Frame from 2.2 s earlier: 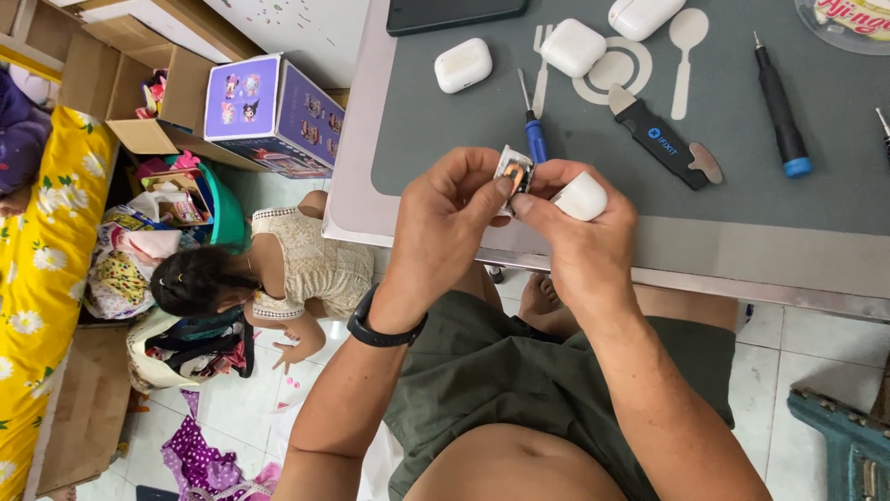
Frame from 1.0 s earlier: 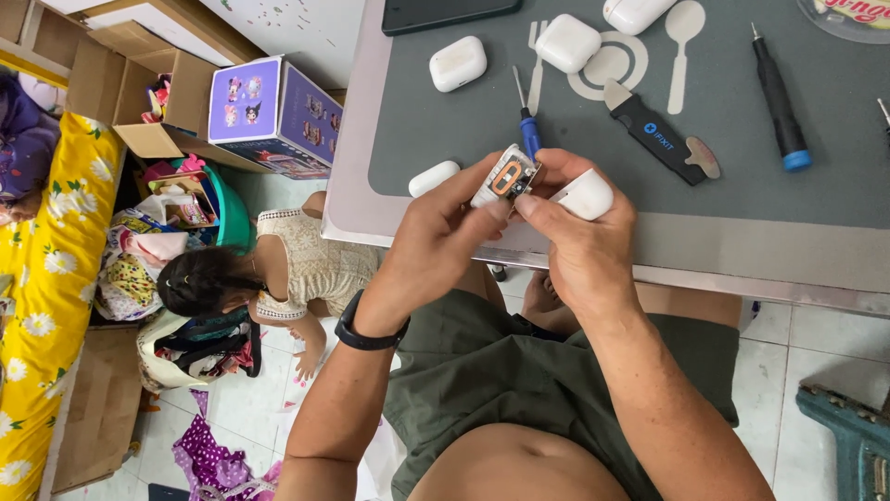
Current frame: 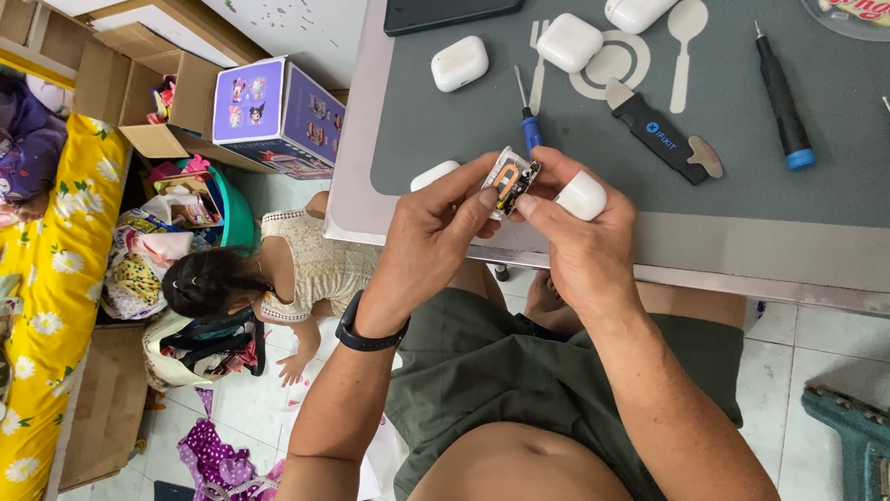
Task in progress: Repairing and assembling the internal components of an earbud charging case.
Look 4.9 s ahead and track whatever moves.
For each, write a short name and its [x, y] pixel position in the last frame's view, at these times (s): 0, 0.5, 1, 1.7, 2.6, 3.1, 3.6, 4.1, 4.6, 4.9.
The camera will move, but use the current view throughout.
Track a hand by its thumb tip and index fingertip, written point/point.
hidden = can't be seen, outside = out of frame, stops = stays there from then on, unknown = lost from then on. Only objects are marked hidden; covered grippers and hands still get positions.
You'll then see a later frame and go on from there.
earbud case inner assembly with circuit board and copper coil: [509, 182] [508, 184] [509, 193] [504, 199] [509, 217] [502, 207] [503, 210] [505, 215] [509, 220] [508, 222]
white earbud case outer shell: [581, 196] [583, 199] [581, 203] [577, 206] [598, 215] [574, 223] [588, 208] [585, 211] stops
left hand: [490, 194]/[494, 150] [502, 208]/[503, 150] [486, 199]/[500, 163] [501, 226]/[504, 171] [513, 244]/[500, 188] [499, 244]/[486, 186] [485, 234]/[491, 185] [498, 247]/[491, 190] [486, 234]/[490, 196] [485, 232]/[492, 198]
right hand: [516, 207]/[538, 151] [518, 206]/[542, 157] [514, 214]/[541, 169] [501, 232]/[529, 170] [544, 222]/[557, 176] [509, 229]/[546, 167] [525, 228]/[542, 183] [525, 227]/[542, 192] stops

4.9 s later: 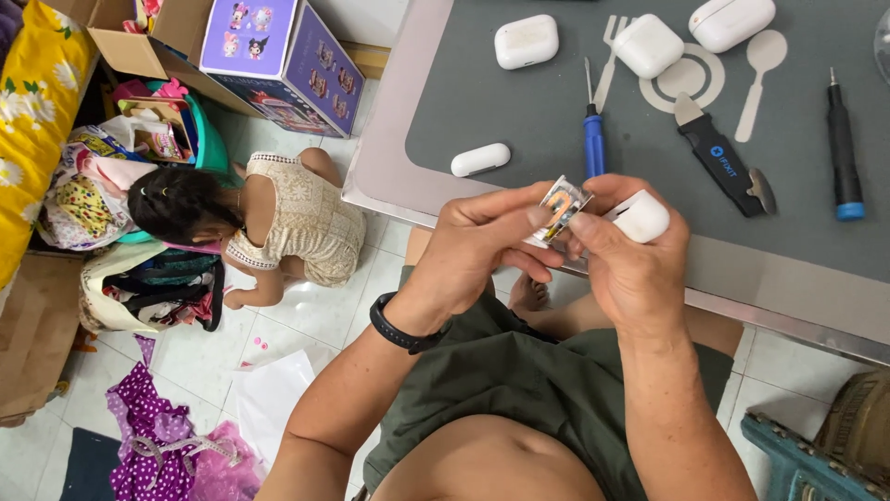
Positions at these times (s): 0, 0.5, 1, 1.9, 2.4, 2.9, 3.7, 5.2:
earbud case inner assembly with circuit board and copper coil: [559, 210] [564, 204] [544, 195] [541, 191] [537, 195] [536, 201] [574, 183] [585, 181]
white earbud case outer shell: [640, 217] [646, 218] [628, 194] [624, 193] [615, 215] [621, 213] [643, 193] [662, 193]
left hand: [539, 217]/[549, 181] [556, 231]/[554, 184] [553, 225]/[542, 174] [536, 212]/[532, 167] [529, 215]/[526, 175] [510, 191]/[531, 171] [529, 156]/[555, 187] [551, 177]/[558, 138]
right hand: [573, 223]/[593, 187] [579, 219]/[600, 181] [560, 190]/[579, 166] [552, 197]/[574, 164] [550, 209]/[568, 174] [548, 215]/[571, 171] [561, 210]/[580, 166] [592, 201]/[605, 155]

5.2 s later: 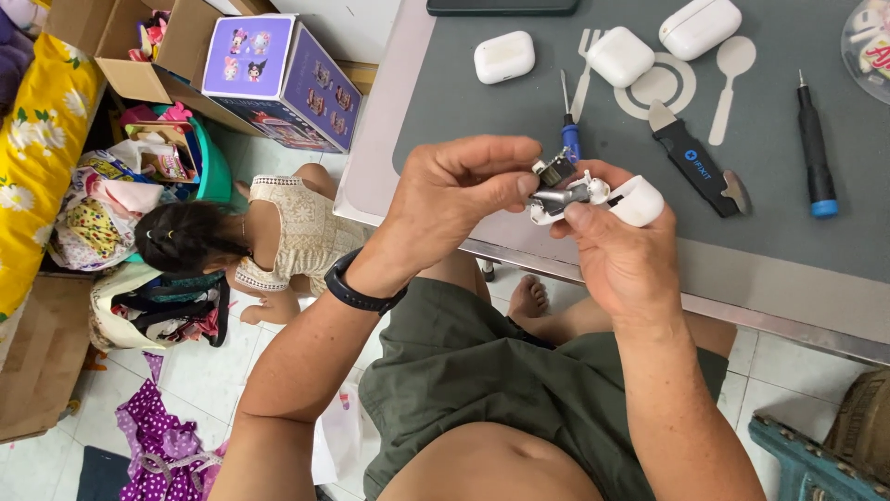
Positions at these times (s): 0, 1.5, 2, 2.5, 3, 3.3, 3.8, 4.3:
left hand: [527, 187]/[533, 151] [557, 194]/[553, 126] [552, 192]/[556, 125] [545, 203]/[567, 147] [539, 201]/[552, 182] [539, 198]/[552, 181] [555, 206]/[576, 140] [541, 199]/[564, 150]
right hand: [569, 210]/[582, 167] [566, 213]/[586, 167] [559, 226]/[578, 177] [567, 218]/[580, 184] stops

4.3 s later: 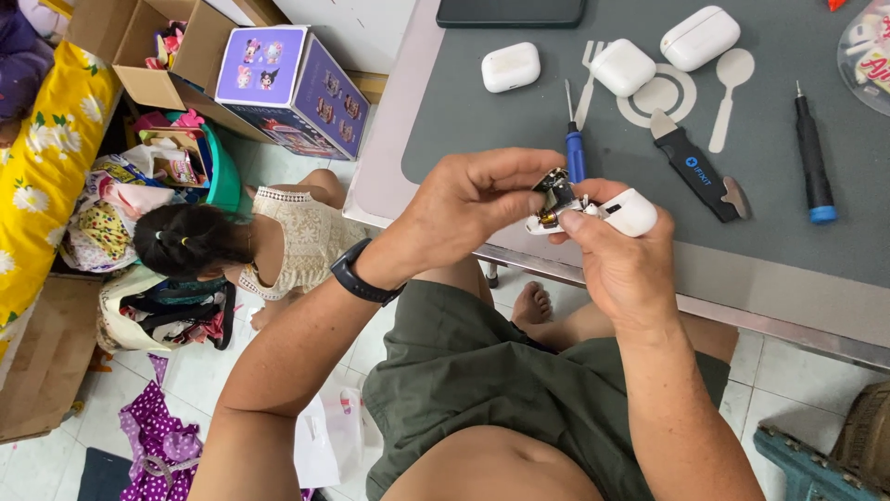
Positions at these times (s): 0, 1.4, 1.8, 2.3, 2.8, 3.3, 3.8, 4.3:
white earbud case outer shell: [629, 213] [619, 246] [612, 251] [619, 243] [629, 232] [630, 235] [629, 239] [610, 241]
left hand: [539, 205]/[562, 157] [522, 209]/[536, 193] [533, 219]/[552, 198] [535, 218]/[565, 186] [531, 206]/[552, 177] [543, 213]/[554, 171] [547, 221]/[557, 168] [535, 215]/[559, 170]
right hand: [561, 221]/[577, 190] [546, 231]/[564, 213] [546, 231]/[562, 213] [548, 231]/[569, 203] [558, 225]/[576, 199] [557, 227]/[584, 193] [555, 234]/[580, 197] [542, 236]/[575, 187]

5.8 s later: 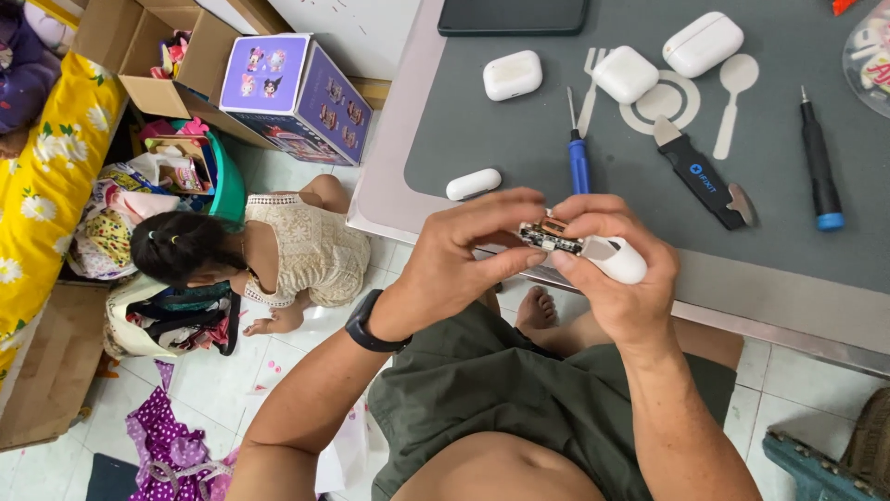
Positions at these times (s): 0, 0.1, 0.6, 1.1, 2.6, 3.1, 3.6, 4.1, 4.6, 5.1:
earbud case inner assembly with circuit board and copper coil: [551, 235] [549, 232] [542, 231] [546, 233] [554, 213] [553, 202] [551, 204] [545, 203] [548, 215] [551, 241]
white earbud case outer shell: [616, 259] [614, 263] [609, 252] [615, 254] [630, 206] [627, 190] [626, 187] [621, 191] [632, 193] [626, 220]
left hand: [541, 257]/[546, 209] [535, 259]/[537, 203] [526, 251]/[534, 219] [522, 250]/[526, 213] [543, 230]/[543, 189] [546, 225]/[541, 176] [549, 224]/[561, 165] [551, 213]/[559, 195] [527, 200]/[542, 205] [531, 227]/[549, 204]
right hand: [549, 260]/[566, 238] [551, 260]/[567, 240] [549, 254]/[559, 221] [553, 259]/[568, 212] [581, 209]/[584, 191] [577, 191]/[579, 184] [573, 194]/[579, 186] [565, 199]/[572, 191] [575, 209]/[576, 184] [576, 241]/[580, 186]

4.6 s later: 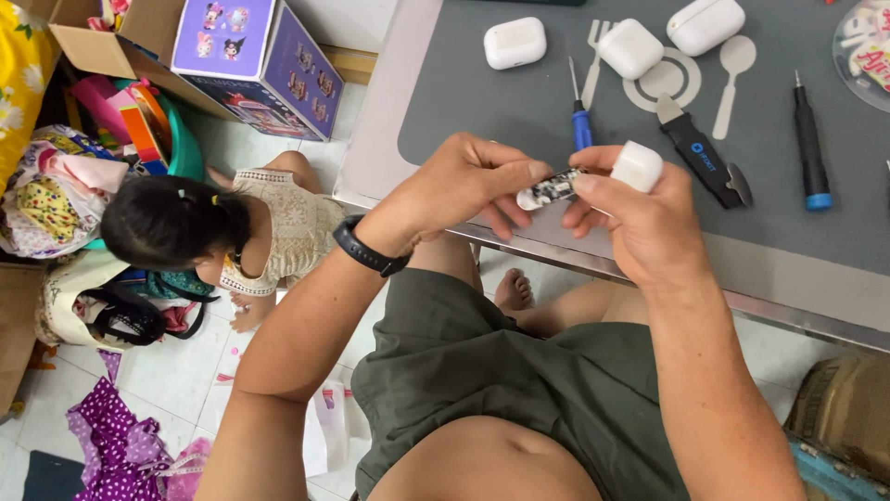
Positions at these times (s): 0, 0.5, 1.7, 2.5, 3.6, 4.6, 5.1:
earbud case inner assembly with circuit board and copper coil: [551, 189] [552, 216] [567, 245] [579, 201] [585, 254] [601, 189] [587, 203]
white earbud case outer shell: [634, 170] [631, 195] [629, 205] [636, 225] [633, 255] [674, 193] [674, 218]
left hand: [533, 172]/[545, 178] [533, 201]/[549, 179] [563, 248]/[581, 245] [564, 205]/[585, 160] [555, 264]/[602, 244] [590, 216]/[621, 171] [574, 221]/[582, 192]
right hand: [578, 184]/[578, 160] [579, 215]/[584, 161] [600, 244]/[573, 168] [576, 258]/[591, 173] [601, 301]/[586, 247] [635, 209]/[600, 178] [619, 229]/[626, 180]

